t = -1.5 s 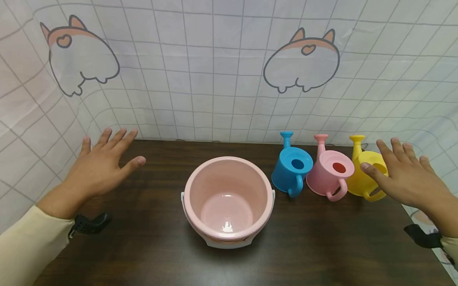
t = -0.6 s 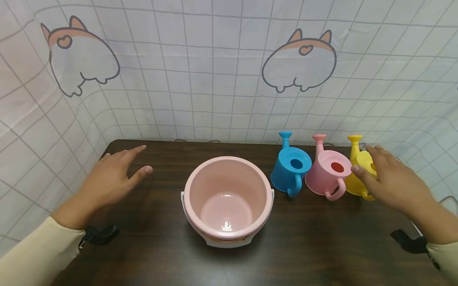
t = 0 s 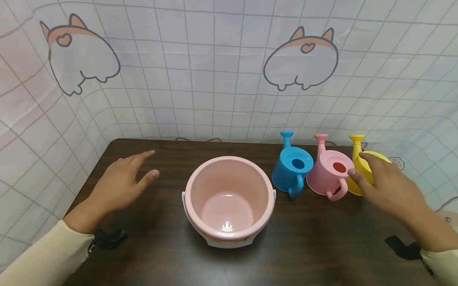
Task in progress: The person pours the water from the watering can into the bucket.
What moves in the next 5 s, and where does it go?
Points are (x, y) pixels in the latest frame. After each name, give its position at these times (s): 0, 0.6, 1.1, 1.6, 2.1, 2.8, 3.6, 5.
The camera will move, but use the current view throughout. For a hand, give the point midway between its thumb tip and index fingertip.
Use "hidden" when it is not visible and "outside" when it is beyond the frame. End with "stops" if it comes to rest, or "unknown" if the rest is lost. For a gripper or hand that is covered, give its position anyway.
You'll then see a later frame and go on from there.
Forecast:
left hand: (159, 161) (164, 164) (169, 166) (180, 172) (189, 180) (196, 185) (198, 188) (198, 190)
right hand: (348, 162) (344, 167) (341, 171) (334, 172) (329, 175) (319, 178) (306, 179) (292, 187)

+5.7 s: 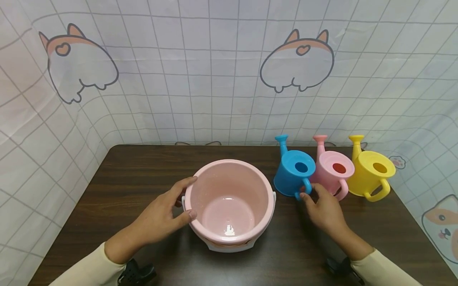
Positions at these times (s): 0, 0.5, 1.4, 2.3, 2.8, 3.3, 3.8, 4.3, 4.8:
blue watering can: (294, 172) (296, 174) (303, 163) (309, 164) (306, 168) (304, 173) (301, 178) (299, 181) (297, 180)
right hand: (299, 189) (306, 186) (323, 173) (336, 167) (335, 167) (335, 168) (333, 170) stops

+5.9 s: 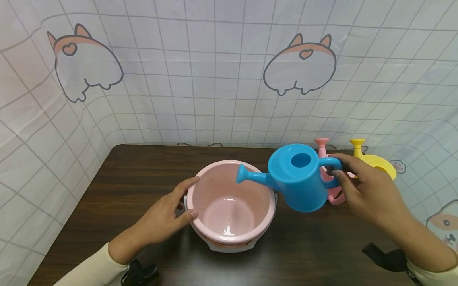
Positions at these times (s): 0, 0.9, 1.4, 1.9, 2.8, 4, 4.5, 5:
blue watering can: (298, 177) (290, 176) (289, 176) stops
right hand: (327, 164) (320, 162) (318, 159) (318, 158) (315, 156) (309, 156) stops

